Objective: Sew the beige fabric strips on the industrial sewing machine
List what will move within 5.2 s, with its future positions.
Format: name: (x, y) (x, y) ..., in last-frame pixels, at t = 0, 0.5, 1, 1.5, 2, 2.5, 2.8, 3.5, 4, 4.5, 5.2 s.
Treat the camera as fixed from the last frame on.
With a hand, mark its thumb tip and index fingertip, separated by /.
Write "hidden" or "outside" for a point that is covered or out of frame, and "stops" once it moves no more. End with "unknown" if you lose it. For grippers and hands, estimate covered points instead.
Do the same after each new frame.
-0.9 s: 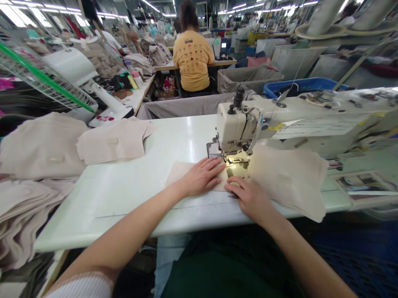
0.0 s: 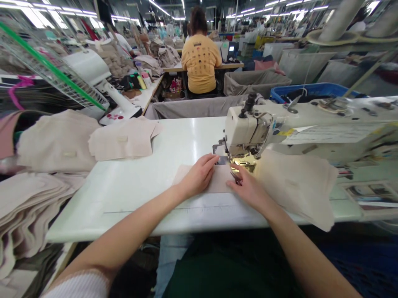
beige fabric strip: (205, 179) (208, 180) (207, 180) (207, 180) (201, 179) (204, 174) (204, 172) (204, 170) (205, 165) (207, 152) (205, 151)
small dark thread snips: (236, 176) (237, 178) (237, 179) (240, 179) (239, 202) (239, 194) (237, 193) (238, 191) (237, 191) (236, 178) (234, 185)
left hand: (212, 169)/(219, 158) (203, 172)/(202, 158) (210, 185)/(204, 158) (211, 185)/(204, 158) (228, 188)/(234, 177) (233, 179)/(238, 170) (232, 179)/(234, 170) (230, 178)/(234, 168) (229, 186)/(233, 183) (228, 166)/(230, 168) (225, 167)/(230, 161)
right hand: (228, 181)/(228, 166) (228, 185)/(227, 166) (229, 186)/(227, 163) (233, 188)/(231, 167) (240, 198)/(229, 193) (243, 192)/(232, 188) (242, 192)/(232, 188) (243, 190)/(231, 184) (243, 189)/(230, 179) (238, 177)/(228, 171) (241, 184)/(230, 175)

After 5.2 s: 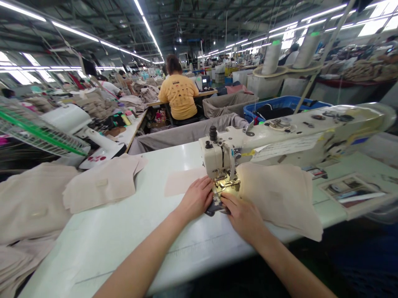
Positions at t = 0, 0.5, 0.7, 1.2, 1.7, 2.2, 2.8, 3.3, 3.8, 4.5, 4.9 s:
beige fabric strip: (191, 180) (197, 227) (219, 233) (221, 231) (222, 229) (219, 209) (214, 200) (213, 197) (203, 204) hidden hidden
small dark thread snips: (226, 210) (225, 208) (226, 214) (227, 211) (228, 214) (228, 213) (240, 216) (239, 217) (239, 218) (267, 218) (275, 219)
left hand: (213, 193)/(217, 185) (207, 194)/(213, 192) (213, 203)/(218, 198) (214, 201)/(218, 193) (218, 210)/(222, 200) (218, 210)/(222, 202) (215, 207)/(219, 199) (216, 210)/(221, 199) (211, 238)/(215, 218) (201, 193)/(204, 186) (233, 211)/(244, 196)
right hand: (232, 208)/(219, 200) (228, 208)/(220, 202) (226, 213)/(220, 205) (228, 211)/(220, 204) (232, 216)/(222, 206) (231, 213)/(223, 208) (240, 215)/(234, 212) (238, 214)/(232, 211) (239, 215)/(232, 212) (267, 218)/(258, 212) (274, 213)/(263, 212)

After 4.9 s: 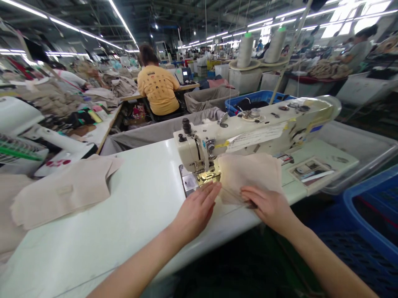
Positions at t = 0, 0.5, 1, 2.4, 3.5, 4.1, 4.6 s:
beige fabric strip: (249, 178) (223, 224) (199, 211) (192, 216) (194, 216) (190, 214) (189, 214)
small dark thread snips: (250, 204) (264, 207) (255, 196) (226, 210) (227, 212) (224, 206) (224, 205)
left hand: (212, 202)/(222, 187) (192, 236)/(207, 228) (173, 234)/(181, 227) (160, 228)/(168, 216) (161, 225)/(169, 217) (163, 219)/(168, 216) (163, 219)/(167, 216)
right hand: (248, 199)/(240, 199) (253, 206)/(252, 196) (241, 198)/(232, 184) (211, 210)/(212, 206) (213, 210)/(213, 206) (214, 203)/(212, 206) (214, 202)/(212, 205)

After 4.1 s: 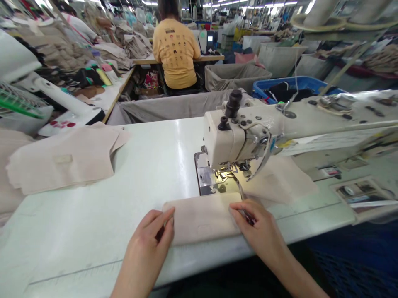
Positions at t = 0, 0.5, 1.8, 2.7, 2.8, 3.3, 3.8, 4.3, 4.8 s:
beige fabric strip: (204, 218) (203, 217) (206, 178) (207, 176) (206, 176) (207, 176) (202, 162) (199, 154) (199, 153)
small dark thread snips: (248, 217) (247, 215) (223, 211) (223, 208) (223, 207) (223, 208) (223, 206) (221, 195) (222, 200)
left hand: (172, 219)/(176, 213) (172, 219)/(176, 212) (209, 168)/(208, 160) (210, 167)/(209, 160) (209, 167)/(209, 160) (210, 167)/(210, 160) (210, 179)/(210, 179) (213, 185)/(218, 184) (210, 184)/(218, 179)
right hand: (235, 210)/(231, 212) (234, 209)/(229, 209) (221, 209)/(218, 203) (222, 205)/(219, 203) (223, 206)/(219, 204) (223, 205)/(220, 204) (223, 204)/(219, 199) (222, 193)/(215, 184) (224, 200)/(216, 187)

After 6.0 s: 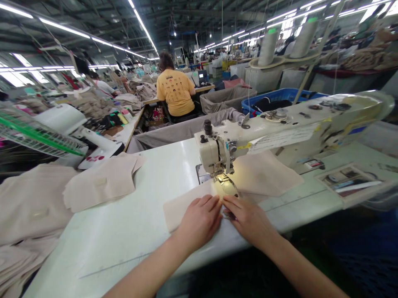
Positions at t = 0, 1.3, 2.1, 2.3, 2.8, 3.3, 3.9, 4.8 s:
beige fabric strip: (193, 203) (191, 180) (196, 229) (200, 204) (200, 203) (192, 204) stops
small dark thread snips: (228, 214) (223, 207) (232, 205) (237, 212) (234, 219) (235, 224) (236, 228) (229, 222)
left hand: (220, 215)/(222, 205) (211, 189)/(215, 183) (194, 199)/(198, 197) (184, 194)/(179, 195) (182, 197)/(177, 197) (208, 204)/(214, 196) (216, 216)/(222, 192) (214, 203)/(219, 189)
right hand: (232, 213)/(221, 204) (224, 205)/(216, 196) (233, 203)/(223, 195) (238, 210)/(224, 202) (242, 219)/(225, 216) (244, 220)/(224, 212) (242, 219)/(224, 215) (230, 219)/(224, 218)

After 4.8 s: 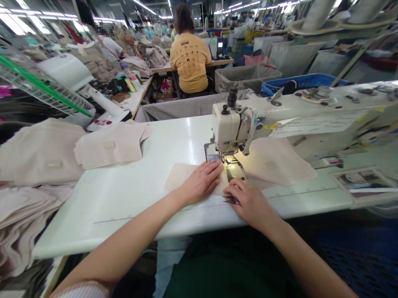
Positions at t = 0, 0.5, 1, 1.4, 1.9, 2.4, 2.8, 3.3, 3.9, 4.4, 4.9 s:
beige fabric strip: (195, 180) (196, 180) (194, 180) (196, 175) (196, 174) (197, 171) (196, 160) (197, 153) (197, 154) (196, 154) (221, 197)
small dark thread snips: (231, 199) (235, 208) (231, 204) (230, 193) (230, 192) (232, 193) (228, 181) (229, 185) (228, 186) (228, 184) (233, 194)
left hand: (218, 181)/(225, 168) (217, 179)/(223, 168) (223, 184)/(227, 174) (222, 177)/(227, 167) (222, 176)/(226, 166) (222, 187)/(226, 181) (222, 176)/(223, 177) (218, 168)/(223, 165) (218, 169)/(224, 163) (217, 168)/(222, 162) (221, 190)/(227, 182)
right hand: (233, 197)/(226, 196) (241, 200)/(228, 202) (237, 199)/(224, 191) (236, 191)/(225, 184) (237, 191)/(225, 186) (236, 192)/(225, 183) (231, 179)/(222, 174) (233, 183)/(223, 174) (232, 184)/(223, 175) (232, 183)/(224, 174) (238, 194)/(228, 188)

